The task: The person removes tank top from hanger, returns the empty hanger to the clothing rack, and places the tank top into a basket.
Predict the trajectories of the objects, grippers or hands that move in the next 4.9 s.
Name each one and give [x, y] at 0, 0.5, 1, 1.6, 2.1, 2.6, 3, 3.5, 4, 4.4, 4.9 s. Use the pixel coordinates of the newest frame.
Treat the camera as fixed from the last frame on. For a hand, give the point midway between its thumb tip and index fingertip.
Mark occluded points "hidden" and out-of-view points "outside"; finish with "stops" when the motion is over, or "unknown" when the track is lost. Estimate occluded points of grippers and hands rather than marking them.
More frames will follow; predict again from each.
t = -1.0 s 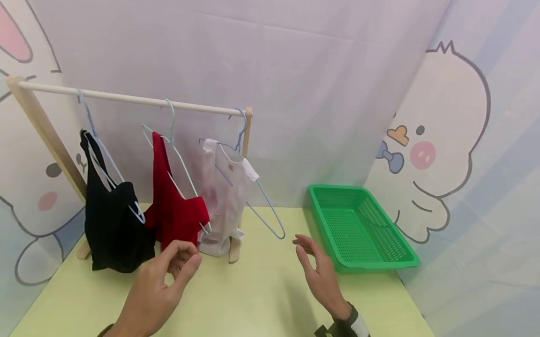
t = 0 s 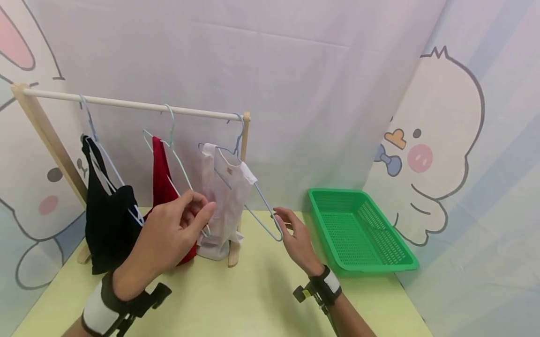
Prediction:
light blue hanger: [243, 192] [243, 192] [243, 192] [243, 192] [243, 192] [243, 191] [242, 192] [236, 190] [224, 187] [219, 186] [221, 183]
left hand: [216, 209] [224, 189] [230, 173] [234, 165] [243, 164] [243, 161] [243, 163] [238, 161] [234, 158] [233, 158] [234, 152]
right hand: [278, 214] [271, 203] [263, 196] [258, 193] [252, 192] [248, 190] [244, 190] [242, 191] stops

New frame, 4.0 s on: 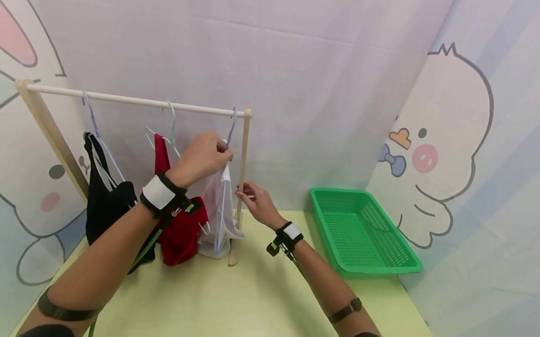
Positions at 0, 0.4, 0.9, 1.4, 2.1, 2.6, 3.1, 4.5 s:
white tank top: [219, 204] [220, 206] [222, 202] [221, 204] [216, 212] [212, 228] [214, 241] [215, 257]
light blue hanger: [224, 185] [219, 184] [221, 182] [218, 186] [203, 217] [193, 240] [197, 256] [206, 258]
left hand: [234, 157] [233, 156] [234, 150] [236, 154] [225, 183] [215, 210] [216, 237] [223, 257]
right hand: [240, 191] [240, 191] [241, 191] [240, 191] [240, 190] [240, 191] [240, 192] [241, 209]

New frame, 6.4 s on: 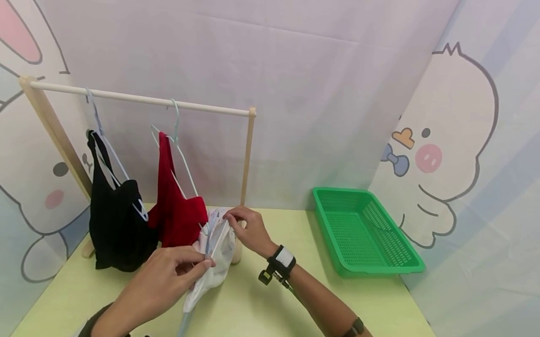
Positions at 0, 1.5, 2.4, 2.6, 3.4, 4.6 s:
white tank top: [216, 256] [216, 255] [217, 268] [217, 270] [216, 273] [210, 277]
light blue hanger: [205, 258] [203, 260] [205, 245] [205, 244] [206, 234] [207, 218]
left hand: [217, 263] [214, 270] [212, 252] [209, 246] [214, 234] [220, 204]
right hand: [230, 217] [238, 215] [240, 222] [240, 224] [234, 239] [219, 259]

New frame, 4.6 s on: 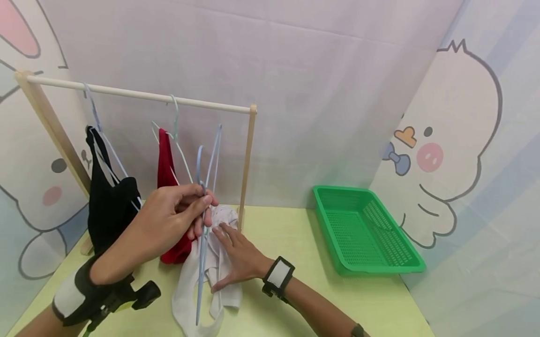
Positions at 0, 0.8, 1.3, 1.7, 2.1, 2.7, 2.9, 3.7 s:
white tank top: [209, 276] [209, 273] [207, 273] [206, 270] [206, 268] [212, 274] [219, 267] [301, 226]
light blue hanger: [207, 217] [212, 190] [213, 172] [215, 166] [215, 164] [213, 169] [213, 170] [211, 174]
left hand: [219, 203] [225, 167] [226, 148] [228, 142] [228, 140] [226, 145] [226, 147] [225, 153]
right hand: [218, 257] [215, 260] [213, 260] [213, 257] [214, 263] [219, 263] [227, 255] [313, 204]

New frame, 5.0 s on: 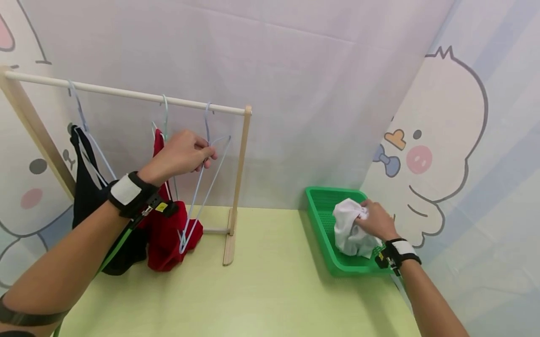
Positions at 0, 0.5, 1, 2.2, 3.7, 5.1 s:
white tank top: [352, 229] [348, 245] [352, 243] stops
red tank top: [171, 232] [171, 232] [171, 232] [171, 232] [171, 232] [153, 221]
mint green hanger: [171, 183] [171, 183] [171, 183] [171, 183] [163, 180] [145, 165]
left hand: [220, 156] [219, 156] [222, 157] [219, 158] [179, 158] [160, 141]
right hand: [361, 212] [340, 235] [324, 200] [232, 183] stops

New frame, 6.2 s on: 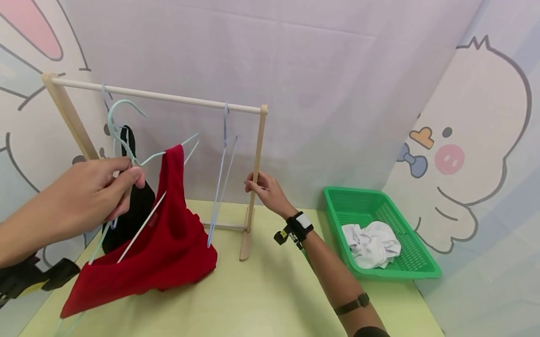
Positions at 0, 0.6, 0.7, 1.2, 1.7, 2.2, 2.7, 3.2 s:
red tank top: [167, 249] [166, 264] [166, 265] [168, 267] [170, 269] [171, 270] stops
mint green hanger: [135, 204] [130, 231] [130, 234] [131, 242] [134, 249] [139, 253] [142, 255] [147, 258]
left hand: [148, 181] [139, 212] [137, 216] [136, 227] [139, 235] [146, 237] [151, 240] [157, 241]
right hand: [251, 183] [251, 183] [251, 183] [251, 183] [249, 180] [261, 184] [231, 214] [203, 216]

